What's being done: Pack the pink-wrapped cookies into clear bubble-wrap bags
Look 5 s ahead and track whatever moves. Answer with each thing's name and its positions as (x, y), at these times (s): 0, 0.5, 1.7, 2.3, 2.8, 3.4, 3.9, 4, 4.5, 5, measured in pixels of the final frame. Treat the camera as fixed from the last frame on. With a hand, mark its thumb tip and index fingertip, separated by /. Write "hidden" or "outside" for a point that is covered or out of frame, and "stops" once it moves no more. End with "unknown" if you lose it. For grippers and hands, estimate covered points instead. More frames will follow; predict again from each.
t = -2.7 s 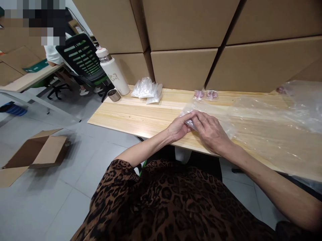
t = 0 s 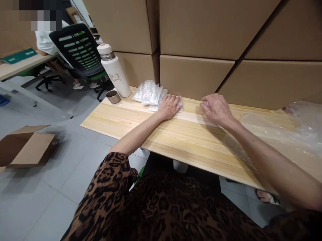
clear bubble-wrap bag: (277, 144) (277, 144) (247, 169) (226, 168) (225, 171) (223, 164) (220, 154) (220, 154) (223, 156) (227, 148)
pink-wrapped cookie: (206, 106) (206, 106) (206, 106) (205, 106) (181, 133) (181, 138) (181, 135) (181, 135) (184, 135) (186, 129)
pink-wrapped cookie: (220, 108) (220, 108) (220, 108) (220, 108) (220, 108) (223, 108) (185, 131) (185, 132) (187, 133) (188, 130)
left hand: (181, 106)/(181, 99) (180, 103)/(178, 95) (189, 138)/(189, 140) (176, 136)/(175, 138) (177, 126)/(185, 131) (182, 131)/(184, 133) (178, 122)/(185, 127) (180, 121)/(186, 127) (183, 125)/(186, 130) (181, 119)/(191, 125)
right hand: (200, 105)/(198, 105) (256, 121)/(256, 114) (231, 154)/(223, 153) (204, 108)/(204, 106) (187, 137)/(178, 128) (211, 105)/(225, 106) (186, 125)/(192, 126) (181, 126)/(190, 129) (181, 141)/(180, 125) (190, 133)/(182, 123)

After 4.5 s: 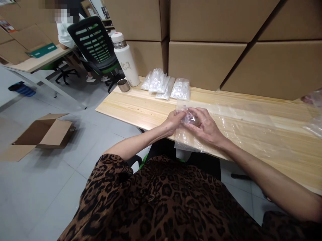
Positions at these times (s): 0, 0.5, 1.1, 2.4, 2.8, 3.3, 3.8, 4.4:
clear bubble-wrap bag: (221, 133) (220, 125) (221, 125) (221, 119) (221, 125) (220, 120) (212, 109) (215, 119)
pink-wrapped cookie: (188, 119) (190, 113) (204, 117) (207, 119) (214, 121) hidden hidden hidden
pink-wrapped cookie: (191, 117) (194, 113) (210, 118) (211, 120) (220, 121) hidden hidden hidden
left hand: (188, 111)/(190, 115) (186, 104)/(195, 110) (198, 108)/(205, 108) unknown
right hand: (184, 124)/(185, 110) (194, 116)/(187, 109) (209, 111)/(201, 114) (205, 128)/(206, 109) (220, 124)/(212, 119) (206, 133)/(209, 114) (216, 129)/(214, 111) (221, 120)/(217, 112)

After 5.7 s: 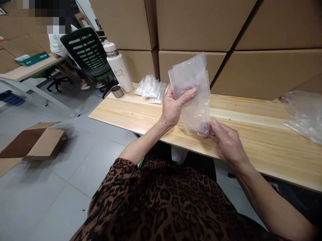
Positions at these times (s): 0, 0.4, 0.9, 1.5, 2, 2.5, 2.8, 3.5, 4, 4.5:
clear bubble-wrap bag: (192, 96) (226, 116) (207, 115) (200, 109) (198, 114) (198, 116) (200, 114) (193, 98) stops
left hand: (192, 84)/(188, 81) (218, 128)/(212, 113) (208, 114)/(206, 112) (204, 100)/(196, 105) (202, 106)/(197, 108) (207, 122)/(203, 108) (204, 119)/(201, 106) (193, 103)/(192, 96) stops
right hand: (214, 120)/(207, 123) (220, 112)/(196, 120) (213, 112)/(198, 110) (203, 104)/(204, 107) (201, 111)/(198, 105) (199, 114)/(194, 109) (203, 116)/(202, 108) (193, 106)/(190, 98) (193, 98)/(188, 95) (201, 102)/(199, 95)

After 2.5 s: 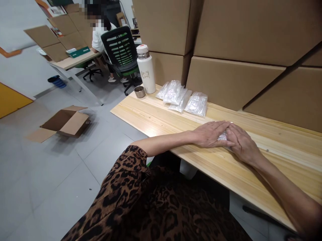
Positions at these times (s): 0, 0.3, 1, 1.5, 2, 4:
clear bubble-wrap bag: (223, 135) (226, 133) (221, 112) (221, 111) stops
left hand: (234, 145)/(232, 125) (230, 140)/(228, 122) (220, 118)/(219, 108) (218, 116)/(216, 110) (217, 117)/(219, 109) (218, 123)/(223, 120)
right hand: (224, 132)/(218, 124) (230, 137)/(230, 126) (220, 122)/(216, 110) (222, 113)/(214, 106) (232, 119)/(229, 109) unknown

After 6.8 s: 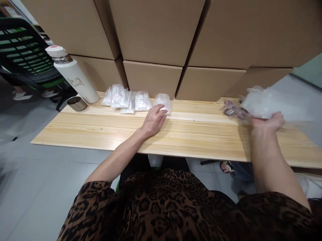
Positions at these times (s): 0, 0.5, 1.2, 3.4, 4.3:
stack of clear bubble-wrap bags: (272, 105) (250, 107) (261, 110) hidden hidden
clear bubble-wrap bag: (120, 96) (120, 96) (120, 96) (119, 99) (110, 99)
left hand: (164, 115)/(167, 112) (165, 115)/(169, 113) (163, 114)/(166, 112) (119, 98)/(116, 98) unknown
right hand: (273, 105)/(259, 96) (235, 110)/(255, 99) (229, 109)/(246, 101) (181, 124)/(176, 120) (127, 99)/(132, 102)

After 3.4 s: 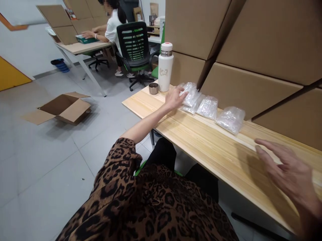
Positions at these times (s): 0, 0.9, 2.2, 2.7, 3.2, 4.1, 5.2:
clear bubble-wrap bag: (231, 119) (231, 119) (231, 119) (231, 119) (231, 119) (275, 122) hidden
clear bubble-wrap bag: (189, 94) (183, 90) outside outside outside stops
right hand: (256, 151)/(249, 143) (196, 97)/(198, 101) unknown

